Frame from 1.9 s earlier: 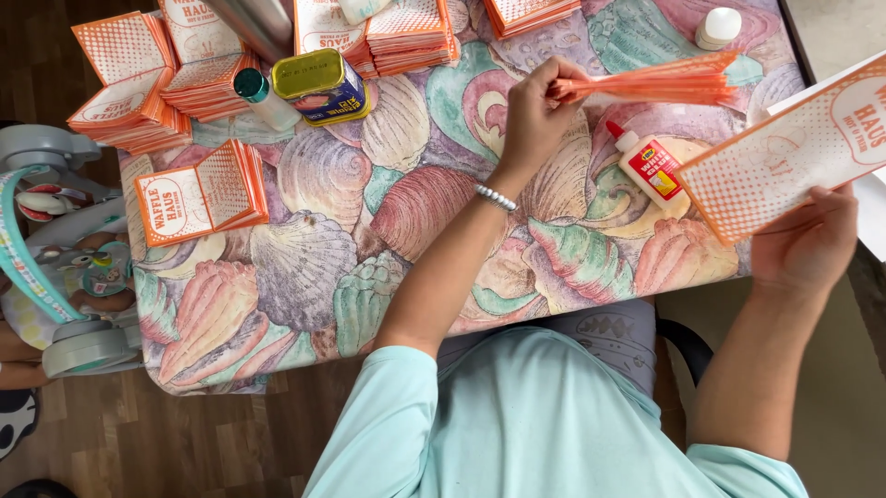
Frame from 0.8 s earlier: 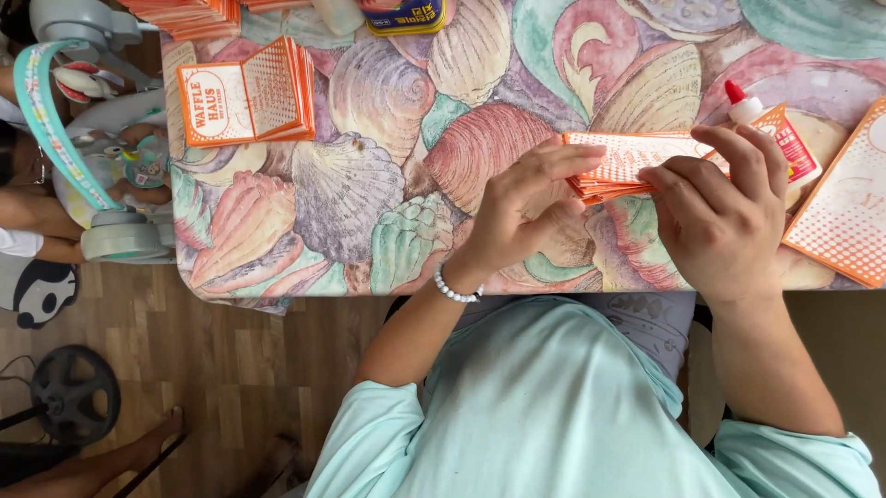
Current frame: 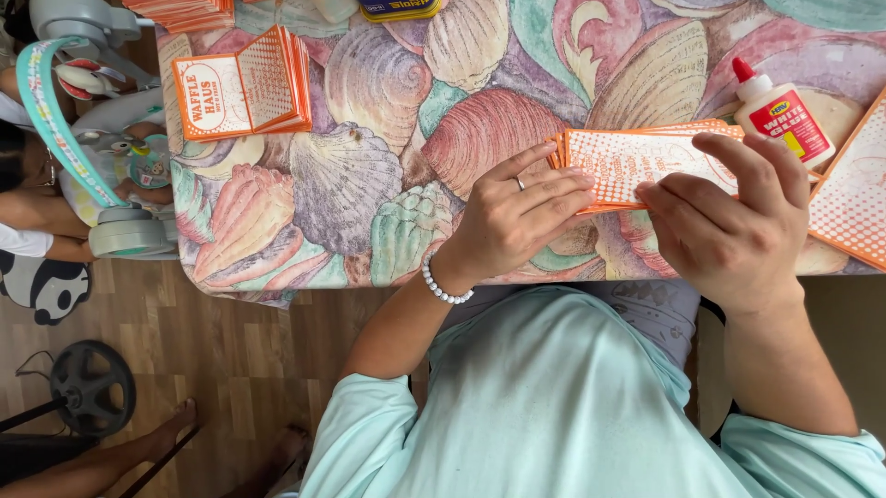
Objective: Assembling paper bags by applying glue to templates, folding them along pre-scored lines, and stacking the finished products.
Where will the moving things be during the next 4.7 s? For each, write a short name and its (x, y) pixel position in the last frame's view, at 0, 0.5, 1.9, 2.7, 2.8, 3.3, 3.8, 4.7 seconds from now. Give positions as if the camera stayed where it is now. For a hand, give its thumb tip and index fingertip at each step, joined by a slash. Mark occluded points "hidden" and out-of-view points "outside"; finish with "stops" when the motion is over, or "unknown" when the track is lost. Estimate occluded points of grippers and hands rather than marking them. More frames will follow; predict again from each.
thick stack of orange-and-white paper bags: (651, 166) (658, 174) (630, 145) (617, 173) stops
thin stack of orange-and-white paper bags: (858, 191) (858, 191) (858, 191) (858, 191) (858, 191) (858, 191) (858, 191) outside
single orange-and-white paper bag: hidden hidden (643, 126) (664, 141) stops
left hand: (589, 207)/(594, 193) (570, 273)/(589, 248) (564, 253)/(531, 233) (493, 194)/(506, 185) (504, 200)/(494, 194) (477, 245)/(511, 127) (608, 338)/(655, 212) (570, 266)/(564, 258)
right hand: (647, 182)/(648, 189) (641, 207)/(646, 211) (578, 193)/(592, 134) (631, 109)/(697, 99) (650, 92)/(708, 33) (483, 209)/(521, 92) (658, 218)/(720, 92) outside

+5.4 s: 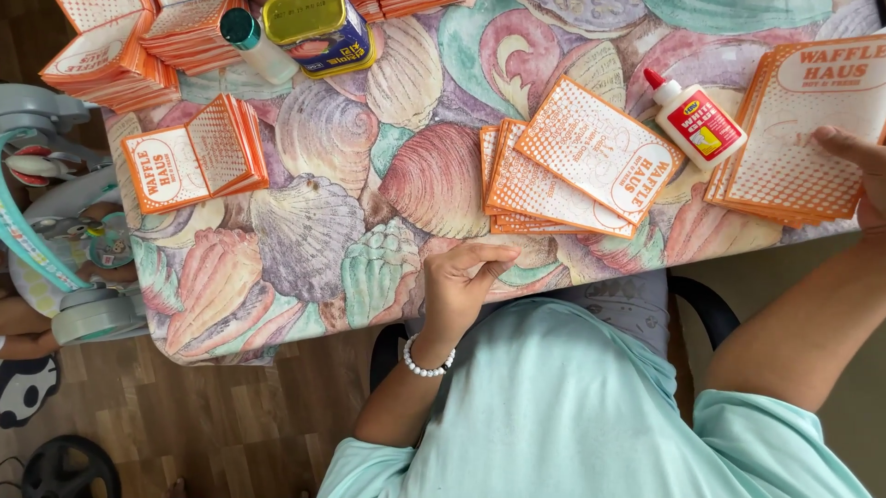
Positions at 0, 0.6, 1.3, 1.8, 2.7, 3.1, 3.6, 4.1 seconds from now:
thin stack of orange-and-white paper bags: (806, 131) (880, 210) (801, 133) (733, 140) (565, 156) (564, 158) (569, 155) (458, 169)
left hand: (513, 258)/(516, 253) (468, 242)/(476, 275) (490, 252)/(486, 252) (500, 257)/(517, 267) (521, 271)/(539, 255) (458, 237)/(467, 236) (444, 230)/(452, 230) (430, 229)/(414, 167)
right hand: (816, 130)/(825, 91) (833, 139)/(860, 109) (796, 127)/(840, 117) unknown

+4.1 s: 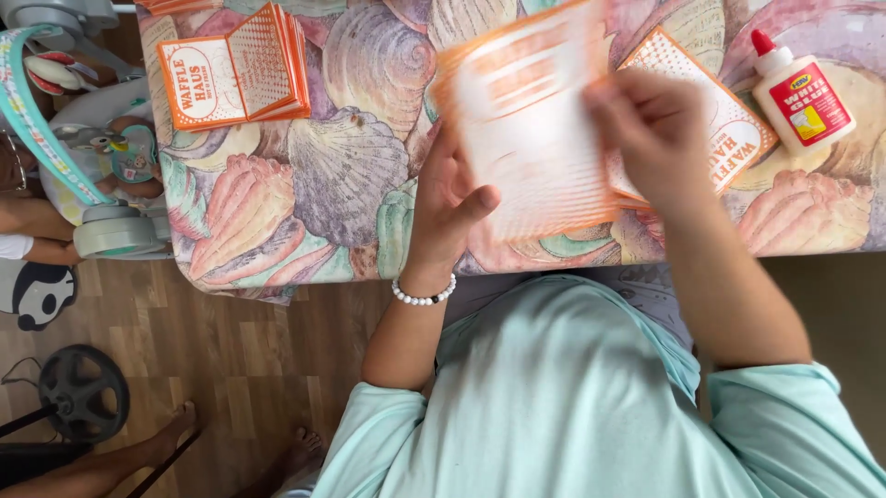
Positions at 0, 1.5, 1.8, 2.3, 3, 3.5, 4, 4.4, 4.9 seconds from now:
thick stack of orange-and-white paper bags: (664, 149) (664, 149) (664, 149) (664, 149) (664, 149) (616, 161) (759, 73) (720, 166) (694, 127)
thin stack of orange-and-white paper bags: (529, 122) (404, 173) stops
single orange-and-white paper bag: (695, 113) (759, 123) (708, 167) (707, 189) (661, 130) (639, 172) hidden hidden hidden
left hand: (493, 184)/(479, 114) (652, 189)/(647, 179) (683, 241)/(685, 225) (676, 276)/(697, 257) (582, 228)/(579, 234) (582, 227)/(571, 184) (571, 199)/(507, 116) (636, 164)/(610, 79) (643, 145)/(601, 65)
right hand: (599, 94)/(594, 108) (748, 135)/(762, 49) (740, 119)/(698, 137) (764, 160)/(680, 140) (673, 106)/(688, 69) (627, 165)/(672, 123) (722, 112)/(746, 81) (657, 140)/(720, 57) (670, 135)/(789, 30)

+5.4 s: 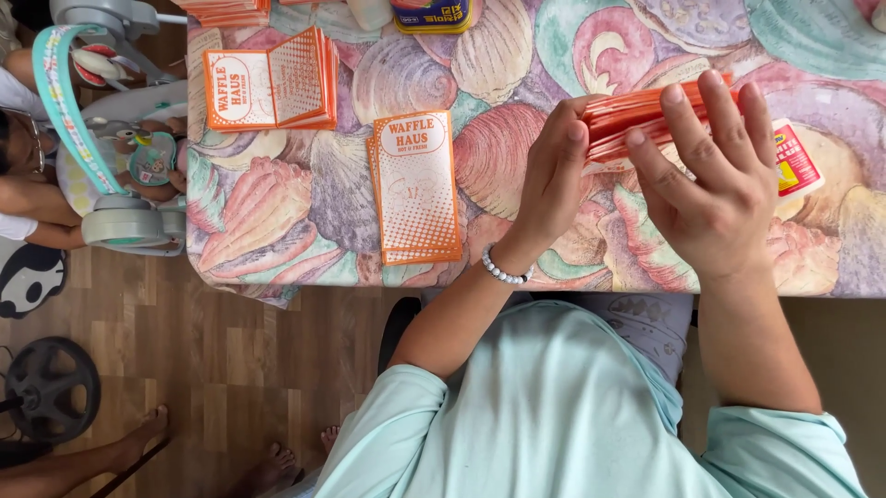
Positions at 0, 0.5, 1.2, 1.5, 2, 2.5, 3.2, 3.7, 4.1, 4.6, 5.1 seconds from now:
thick stack of orange-and-white paper bags: (658, 122) (657, 117) (650, 115) (653, 125) (655, 127) (654, 131) (646, 119) (656, 126) (667, 163) (632, 158) (639, 164)
left hand: (577, 126)/(612, 111) (578, 115)/(614, 114) (574, 110)/(596, 139) (578, 120)/(617, 126) (577, 112)/(616, 125) (602, 143)/(604, 133) (584, 123)/(611, 117) (582, 121)/(616, 111) (562, 147)/(608, 114) (446, 202)/(368, 157) (439, 203)/(366, 146)
right hand: (635, 143)/(627, 131) (622, 173)/(630, 179) (626, 167)/(635, 180) (637, 167)/(625, 170) (644, 182)/(629, 170) (653, 145)/(668, 167) (635, 155)/(642, 159) (631, 153)/(681, 142) (647, 168)/(682, 115) (639, 154)/(654, 132) (655, 157)/(738, 107)

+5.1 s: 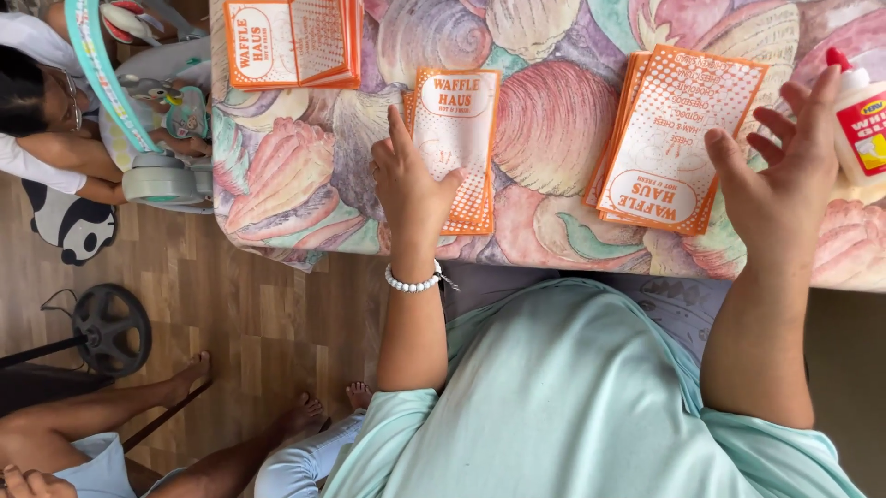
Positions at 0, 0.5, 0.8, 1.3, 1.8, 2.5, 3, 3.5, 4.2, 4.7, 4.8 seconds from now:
thick stack of orange-and-white paper bags: (676, 141) (676, 141) (676, 141) (676, 141) (676, 141) (676, 141) (685, 146) (690, 142) (689, 155) (725, 123) (702, 140)
thin stack of orange-and-white paper bags: (453, 152) (472, 154) (491, 135) (558, 231) (527, 202) (651, 159) (689, 135) (676, 129) (672, 146) hidden hidden
left hand: (465, 173)/(389, 110) (478, 180)/(412, 105) (477, 172)/(451, 97) (560, 248)/(555, 218) (509, 192)/(506, 179) (630, 157)/(627, 136) (664, 153)/(602, 85) (642, 161)/(611, 89) (646, 157)/(616, 83) (667, 165)/(655, 48) (662, 179)/(647, 61)
right hand: (714, 129)/(826, 69) (723, 150)/(792, 96) (753, 156)/(799, 122) (570, 245)/(575, 208) (566, 243)/(589, 194) (773, 245)/(829, 151) (687, 140)/(789, 100) (673, 142)/(720, 108) (692, 136)/(754, 109) (700, 171)/(818, 62) (688, 186)/(784, 62)

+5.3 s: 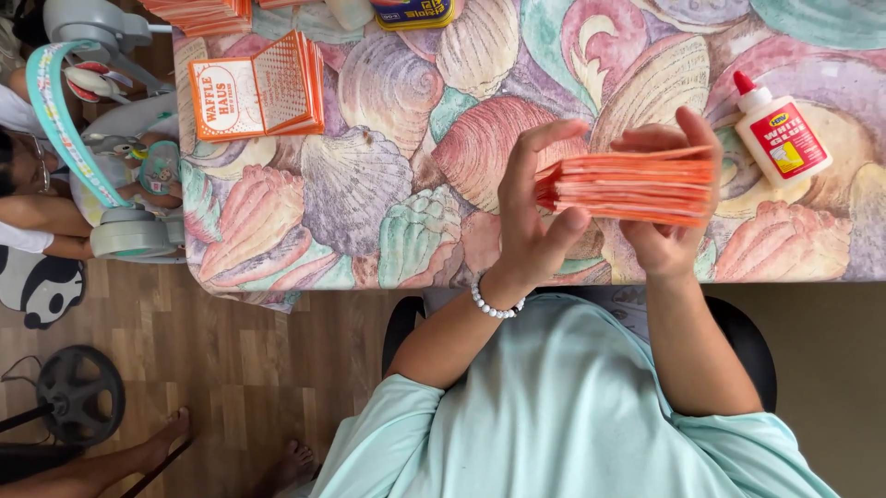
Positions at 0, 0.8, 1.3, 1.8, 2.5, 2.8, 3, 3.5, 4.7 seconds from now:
thick stack of orange-and-white paper bags: (627, 187) (638, 174) (642, 167) (643, 167) (652, 167) (653, 167) (649, 167) (653, 168) (646, 179)
left hand: (583, 209)/(577, 127) (613, 143)/(633, 134) (612, 142)/(633, 130) (612, 142)/(637, 131) (617, 143)/(643, 135) (620, 145)/(646, 138) (618, 143)/(641, 135) (616, 143)/(640, 138) (614, 150)/(637, 144)
right hand: (627, 210)/(680, 117) (621, 213)/(641, 172) (643, 249)/(683, 132) (753, 221)/(725, 104) (802, 226)/(728, 114) (790, 206)/(717, 117) (794, 228)/(716, 119) (794, 260)/(728, 136) (677, 193)/(717, 191)

